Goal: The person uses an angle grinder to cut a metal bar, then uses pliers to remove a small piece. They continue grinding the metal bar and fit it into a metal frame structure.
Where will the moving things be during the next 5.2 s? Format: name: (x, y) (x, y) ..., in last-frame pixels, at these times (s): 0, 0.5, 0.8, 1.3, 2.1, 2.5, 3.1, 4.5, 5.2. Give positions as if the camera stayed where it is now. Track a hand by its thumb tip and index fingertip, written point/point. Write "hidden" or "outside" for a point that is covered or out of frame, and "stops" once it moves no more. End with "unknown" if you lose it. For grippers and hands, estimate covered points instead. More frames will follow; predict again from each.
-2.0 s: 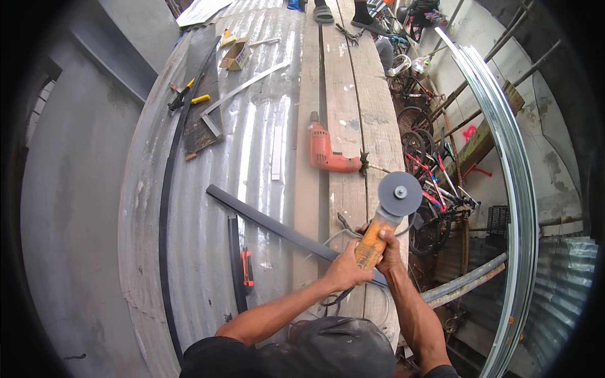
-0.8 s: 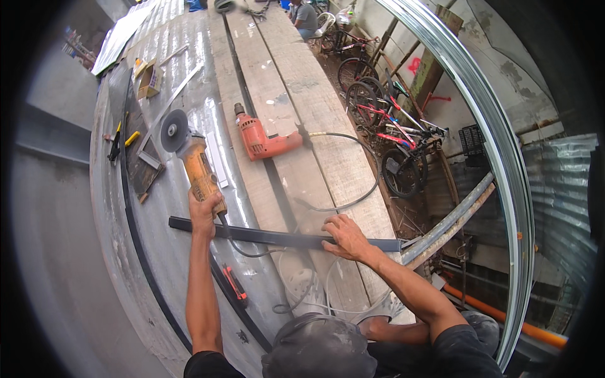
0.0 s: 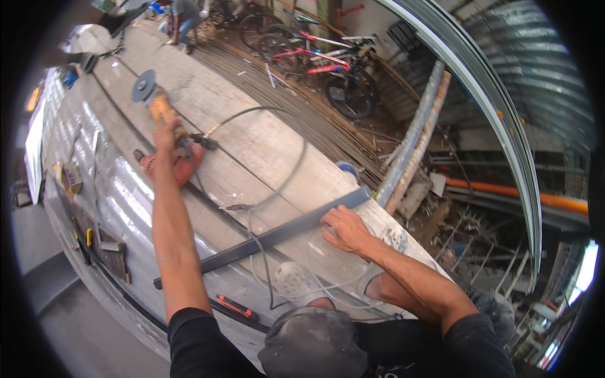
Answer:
metal tin snips: (113, 51) (113, 51) (113, 51) (113, 51) (113, 51) (113, 51) (113, 51) (113, 51) (87, 65)
left hand: (178, 116)/(176, 121) (167, 129)/(149, 136) (162, 126)/(139, 124) (115, 58)/(116, 54) (111, 75)/(111, 63) (110, 87)/(108, 77) (122, 106)/(124, 90) (108, 94)/(110, 80) (82, 50)/(92, 49)
right hand: (325, 233)/(326, 223) (334, 212)/(330, 224) (328, 221)/(336, 232) (303, 224)/(311, 222) (314, 250)/(319, 247) (311, 247)/(317, 241) (283, 199)/(272, 180) (280, 191)/(271, 178) (321, 138)/(290, 118)

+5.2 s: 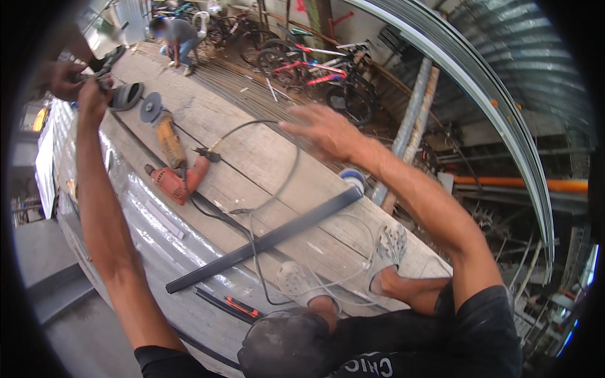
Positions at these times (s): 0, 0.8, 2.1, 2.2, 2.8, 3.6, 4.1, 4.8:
dark grey metal channel bar: (269, 240) (269, 240) (281, 250) (281, 250) (284, 248) (276, 245) (281, 247) (279, 253)
metal tin snips: (99, 85) (370, 247) (410, 215) (410, 214) (413, 211) (409, 198) (412, 204) (404, 204)
left hand: (96, 72)/(105, 72) (358, 228)/(345, 249) (313, 248)/(317, 227) (313, 248)/(317, 228) (316, 247)/(321, 226) (311, 238)/(317, 218) (313, 252)/(316, 234) (307, 258)/(317, 239)
right hand: (311, 143)/(280, 126) (401, 268)/(384, 228) (439, 225)/(416, 202) (439, 225)/(415, 202) (440, 218)/(414, 197) (443, 196)/(421, 183) (442, 198)/(417, 184) (436, 202)/(412, 185)

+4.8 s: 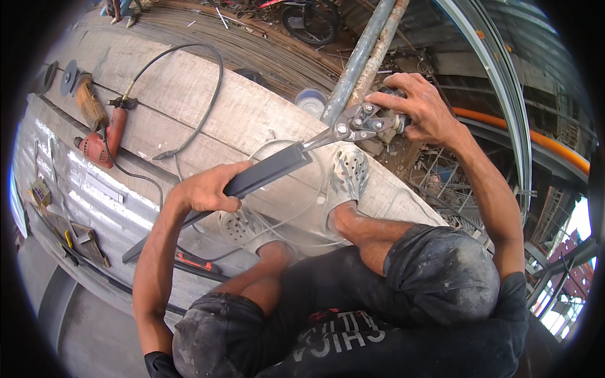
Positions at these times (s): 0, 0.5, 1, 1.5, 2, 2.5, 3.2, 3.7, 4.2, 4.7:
dark grey metal channel bar: (217, 197) (216, 196) (215, 193) (215, 194) (214, 193) (204, 198) (189, 200) (222, 171) outside hidden
metal tin snips: (359, 125) (352, 134) (351, 129) (350, 133) (354, 133) (357, 139) (414, 114) (367, 121) (378, 94) (345, 94)
left hand: (236, 204)/(249, 177) (237, 202)/(242, 172) (236, 196)/(240, 166) (236, 200)/(241, 169) (237, 198)/(238, 169) (233, 205)/(227, 176) (249, 186)/(248, 147) (323, 99)/(311, 34) unknown
right hand: (404, 124)/(369, 99) (399, 142)/(361, 117) (404, 124)/(358, 102) (382, 134)/(358, 111) (396, 142)/(361, 117) (394, 161)/(375, 134) (417, 153)/(418, 141) (369, 158)/(360, 139) (379, 152)/(368, 137) (350, 131)/(344, 126)

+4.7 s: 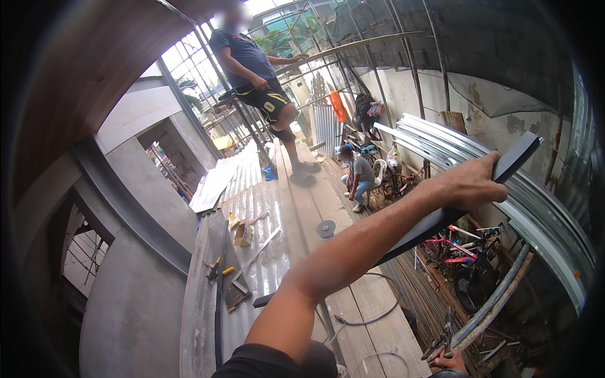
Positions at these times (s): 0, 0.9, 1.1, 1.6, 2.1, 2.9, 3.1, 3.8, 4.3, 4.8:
dark grey metal channel bar: (421, 230) (289, 305) (282, 305) (264, 295) (258, 296) (277, 285) (283, 284) (284, 277) (287, 277) (290, 277)
metal tin snips: (442, 340) (449, 318) (450, 312) (338, 312) (308, 302) (392, 375) (381, 376) (325, 346) stops
left hand: (496, 196)/(489, 168) (370, 312)/(387, 290) (344, 318)/(363, 300) (311, 329)/(330, 321) (261, 308)/(259, 293) (277, 274)/(280, 275) (284, 273)/(286, 275) (280, 259)/(283, 264) (285, 259)/(286, 264) (288, 258)/(287, 262)
right hand: (433, 361)/(432, 358) (438, 348)/(435, 346) (440, 332)/(439, 325) (337, 330)/(336, 322) (299, 328)/(302, 321) outside outside (328, 365)/(327, 345) stops

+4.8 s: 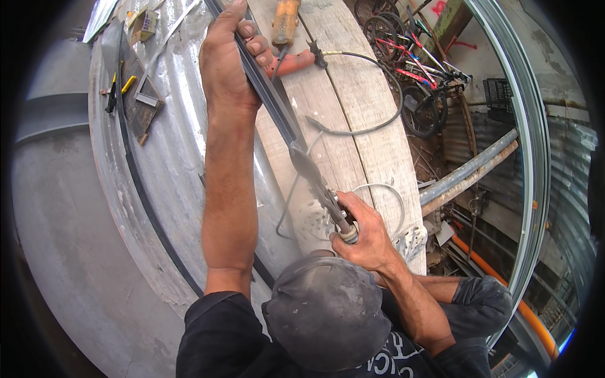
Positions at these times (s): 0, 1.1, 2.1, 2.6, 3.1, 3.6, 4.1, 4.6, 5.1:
dark grey metal channel bar: (241, 49) (248, 52) (245, 50) (244, 51) (244, 46) (230, 40) (224, 43) (168, 33) (171, 52)
metal tin snips: (324, 195) (328, 195) (328, 193) (328, 194) (331, 197) (333, 198) (318, 185) (318, 165) (375, 181)
left hand: (238, 3)/(235, 16) (245, 10)/(249, 32) (245, 11)/(249, 20) (249, 12)/(250, 18) (241, 3)/(248, 24) outside/(234, 25) (213, 10)/(230, 15) outside/(154, 5) (146, 45)/(175, 3)
right hand: (335, 236)/(332, 193) (337, 230)/(335, 195) (338, 227)/(336, 191) (337, 230)/(336, 190) (339, 231)/(335, 192) (337, 226)/(332, 193) (330, 212)/(322, 184) (336, 198)/(328, 167) (369, 213)/(375, 190)

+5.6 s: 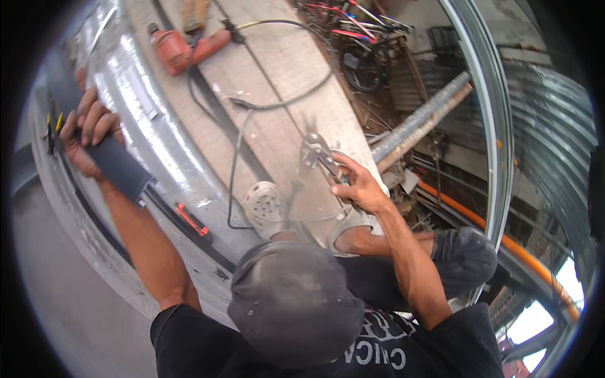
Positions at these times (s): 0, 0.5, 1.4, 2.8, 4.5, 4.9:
dark grey metal channel bar: (87, 130) (92, 96) (138, 73) (108, 163) (161, 184) (174, 194)
metal tin snips: (321, 159) (309, 176) stops
left hand: (78, 112)/(96, 59) (76, 93)/(93, 34) (145, 52)/(141, 63) (157, 140)/(120, 132) (168, 185)/(154, 174) (185, 189)/(171, 191)
right hand: (329, 191)/(334, 157) (332, 183)/(325, 164) (244, 123)/(248, 114) (257, 136)/(253, 148) (260, 113)/(251, 104) (252, 117)/(239, 113)

